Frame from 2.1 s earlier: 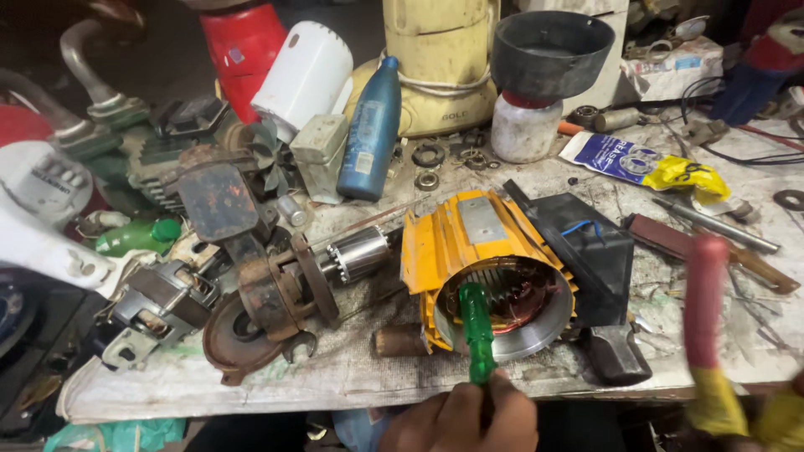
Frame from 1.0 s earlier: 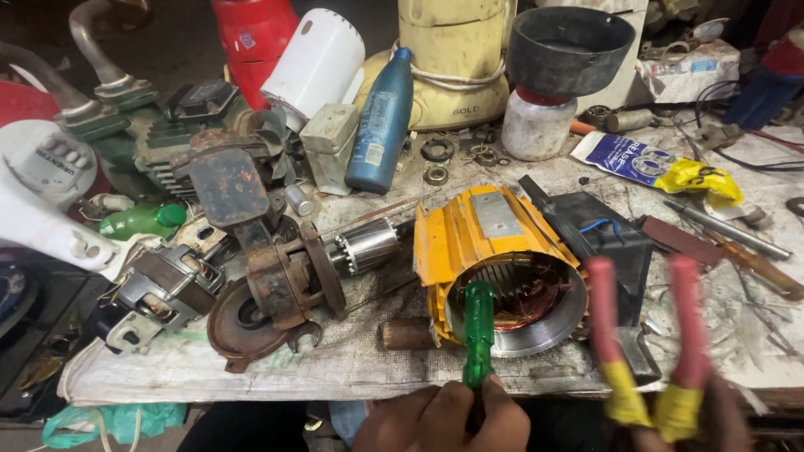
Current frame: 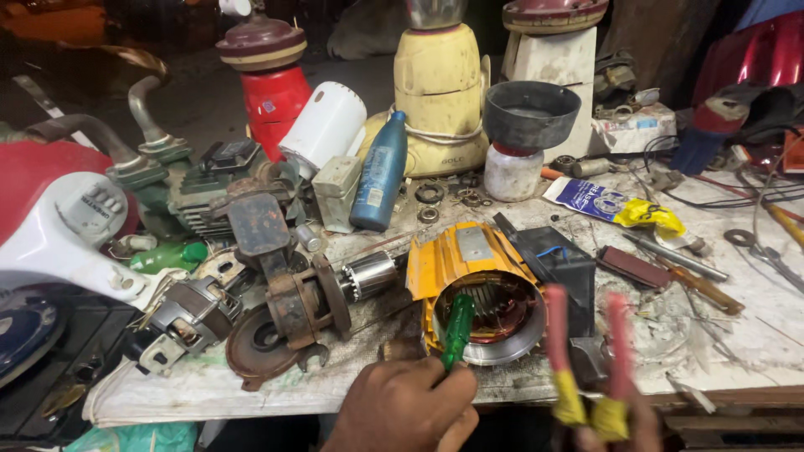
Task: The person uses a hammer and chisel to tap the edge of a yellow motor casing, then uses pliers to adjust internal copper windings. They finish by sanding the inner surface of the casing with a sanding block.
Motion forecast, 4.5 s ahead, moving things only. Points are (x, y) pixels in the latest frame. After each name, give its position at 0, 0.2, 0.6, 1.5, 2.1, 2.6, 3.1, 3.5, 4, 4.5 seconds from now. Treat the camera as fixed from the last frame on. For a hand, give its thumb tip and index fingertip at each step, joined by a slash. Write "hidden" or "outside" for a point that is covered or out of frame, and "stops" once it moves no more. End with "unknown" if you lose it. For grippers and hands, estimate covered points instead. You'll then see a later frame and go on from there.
green-handled screwdriver: (456, 339) (457, 336) (455, 337) (465, 340) (468, 339) (470, 339) (475, 349) (472, 341) (488, 347) (490, 345)
pliers with red and yellow handles: (590, 392) (556, 378) (526, 370) (571, 377) (658, 388) (622, 376) (551, 373) (567, 379) (585, 344) (604, 330)
left hand: (463, 411)/(453, 394) (465, 402)/(449, 394) (458, 393)/(443, 387) (472, 395)/(455, 396) (479, 394)/(465, 391) (473, 393)/(470, 381) (493, 399)/(483, 379) (482, 393)/(477, 376) (494, 402)/(490, 376) (507, 401)/(498, 385)
right hand: (572, 408)/(605, 359) (546, 392)/(575, 350) (513, 387)/(533, 341) (562, 390)/(580, 358) (569, 394)/(586, 365) (601, 399)/(624, 371) (556, 413)/(563, 373) (564, 406)/(575, 376) (601, 385)/(603, 345) (636, 354)/(651, 294)

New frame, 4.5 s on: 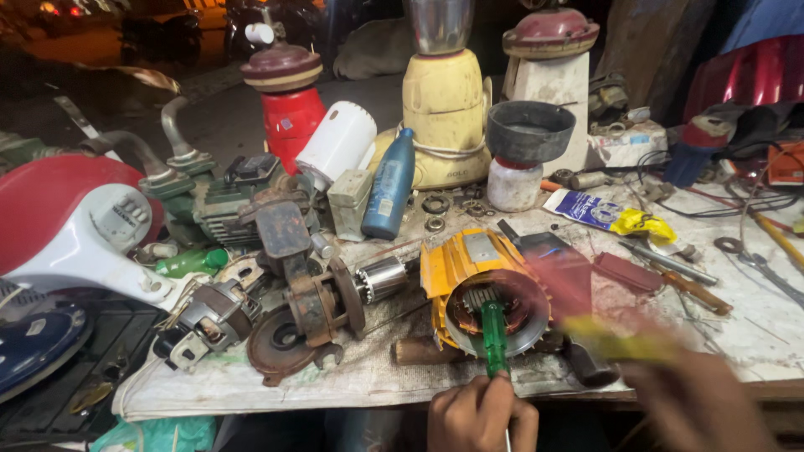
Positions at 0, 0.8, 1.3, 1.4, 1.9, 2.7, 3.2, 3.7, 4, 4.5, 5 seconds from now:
green-handled screwdriver: (495, 347) (505, 349) (509, 341) (510, 340) (514, 345) (520, 341) (523, 342) (530, 346) (584, 375) (617, 385) (693, 290)
pliers with red and yellow handles: (603, 333) (556, 316) (595, 287) (633, 271) (557, 306) (626, 249) (572, 284) (726, 213) (644, 270) (630, 303) (630, 303)
left hand: (512, 400)/(503, 385) (524, 392)/(515, 379) (531, 391)/(524, 392) (529, 389)/(524, 385) (527, 378)/(526, 369) (540, 380)/(533, 366) (543, 381)/(538, 370) (547, 391)/(543, 379) (591, 422)/(585, 408) (624, 444)/(618, 426) (535, 366)/(507, 338)
right hand: (634, 355)/(646, 297) (610, 343)/(579, 286) (638, 314)/(614, 255) (650, 295)/(631, 231) (615, 320)/(573, 268) (681, 269)/(649, 208) (648, 311)/(600, 278) (690, 266)/(674, 215) (676, 300)/(676, 260) (634, 358)/(621, 307) (700, 250)/(707, 234)

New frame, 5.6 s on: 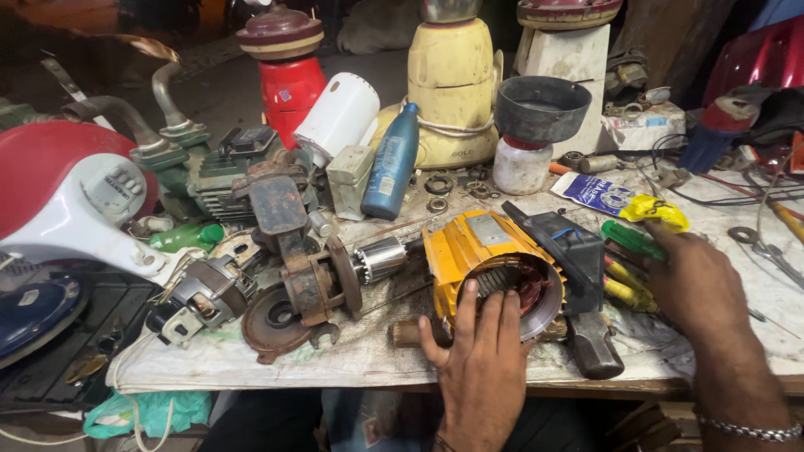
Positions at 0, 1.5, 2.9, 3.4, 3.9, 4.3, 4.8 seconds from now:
green-handled screwdriver: (641, 245) (621, 236) stops
left hand: (531, 341)/(510, 296) (511, 351)/(424, 295) (472, 370)/(433, 278) (472, 371)/(432, 281) (471, 370)/(432, 279) (473, 369)/(434, 281) (489, 379)/(435, 294)
right hand: (651, 261)/(650, 221) (484, 390)/(506, 301) unknown

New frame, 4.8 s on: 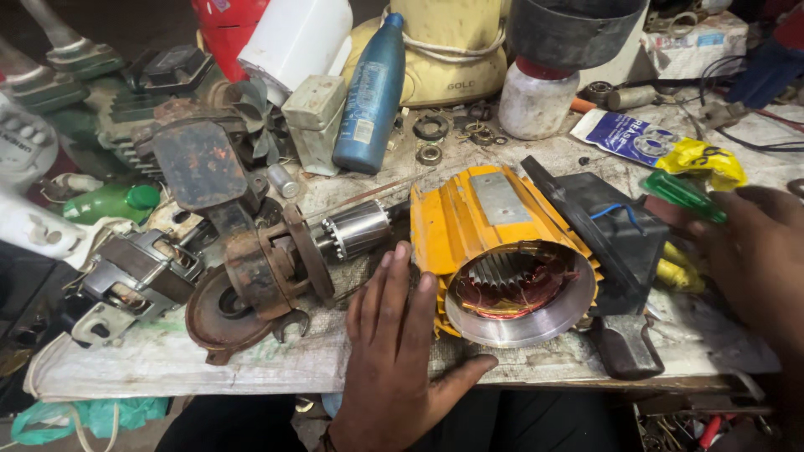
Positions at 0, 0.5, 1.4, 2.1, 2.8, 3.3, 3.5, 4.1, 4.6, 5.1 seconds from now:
reddish-brown sanding block: (672, 216) (672, 216) (672, 216) (690, 238) (723, 231) (765, 222) (739, 294) (546, 387) (507, 376) (491, 371)
left hand: (489, 366)/(426, 275) (493, 370)/(440, 276) (496, 372)/(442, 270) (495, 372)/(441, 270) (504, 377)/(477, 311) (508, 382)/(496, 343) (510, 386)/(500, 351) (483, 359)/(456, 246) (486, 347)/(475, 248) (467, 329)/(476, 247)
right hand: (701, 231)/(715, 201) (722, 221)/(732, 208) (699, 228)/(704, 198) (681, 232)/(687, 221) (698, 227)/(701, 187) (735, 246)/(743, 201) (725, 309)/(724, 252) (537, 394)/(535, 344) (518, 375)/(517, 333) (503, 377)/(504, 333)

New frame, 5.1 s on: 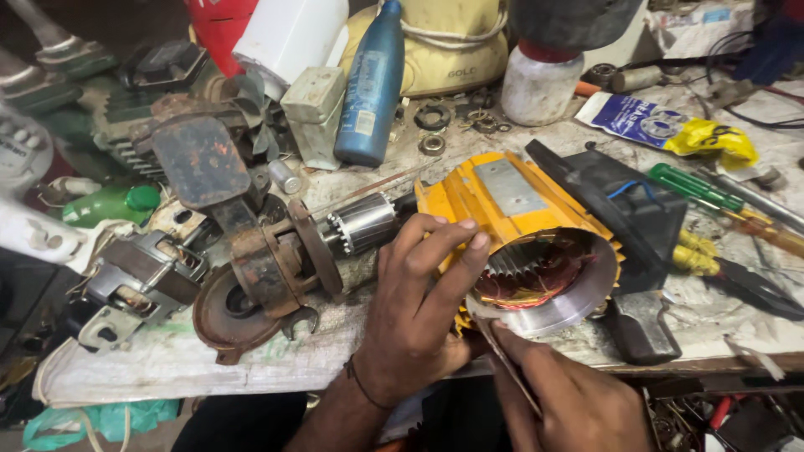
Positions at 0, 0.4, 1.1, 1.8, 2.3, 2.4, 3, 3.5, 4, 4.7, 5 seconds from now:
reddish-brown sanding block: (509, 362) (622, 325) (611, 379) (570, 386) (635, 371) (613, 368) (554, 369) (550, 338) (567, 341) (555, 353) (539, 346)
left hand: (477, 320)/(487, 237) (507, 347)/(485, 240) (513, 348)/(484, 239) (517, 349)/(486, 237) (519, 348)/(488, 237) (518, 347)/(487, 238) (518, 346)/(482, 238) (515, 352)/(482, 243) (524, 351)/(482, 239) (513, 346)/(487, 234) (506, 343)/(489, 234)
right hand: (515, 366)/(515, 322) (617, 346)/(595, 327) (619, 396)/(613, 331) (617, 438)/(610, 413) (605, 383)/(635, 337) (586, 378)/(616, 339) (543, 376)/(566, 332) (576, 364)/(559, 314) (593, 357)/(560, 317) (559, 377)/(538, 325) (549, 356)/(539, 311)

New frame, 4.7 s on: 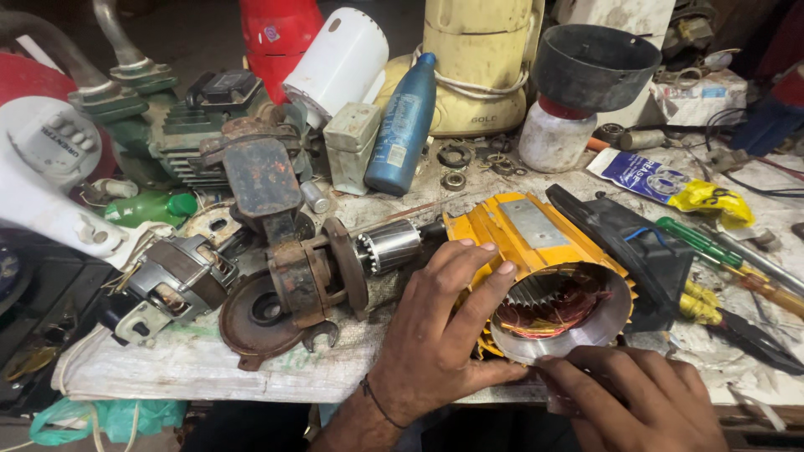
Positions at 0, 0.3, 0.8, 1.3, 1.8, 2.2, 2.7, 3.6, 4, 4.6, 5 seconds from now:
reddish-brown sanding block: (560, 392) (545, 383) (539, 364) (549, 363) (543, 363) (530, 362) (553, 366) (530, 366) (544, 363) (534, 360) (540, 372)
left hand: (523, 378)/(508, 266) (515, 375)/(510, 265) (517, 360)/(512, 263) (516, 361)/(512, 263) (518, 363)/(511, 263) (511, 361)/(510, 263) (507, 365)/(509, 265) (504, 355)/(505, 263) stops
right hand: (564, 417)/(546, 361) (555, 394)/(547, 348) (563, 381)/(550, 349) (560, 375)/(543, 344) (572, 379)/(540, 344) (564, 375)/(536, 341) (567, 376)/(535, 342) (559, 378)/(531, 343) (557, 380)/(527, 344) (547, 375)/(523, 343) (561, 376)/(535, 342)

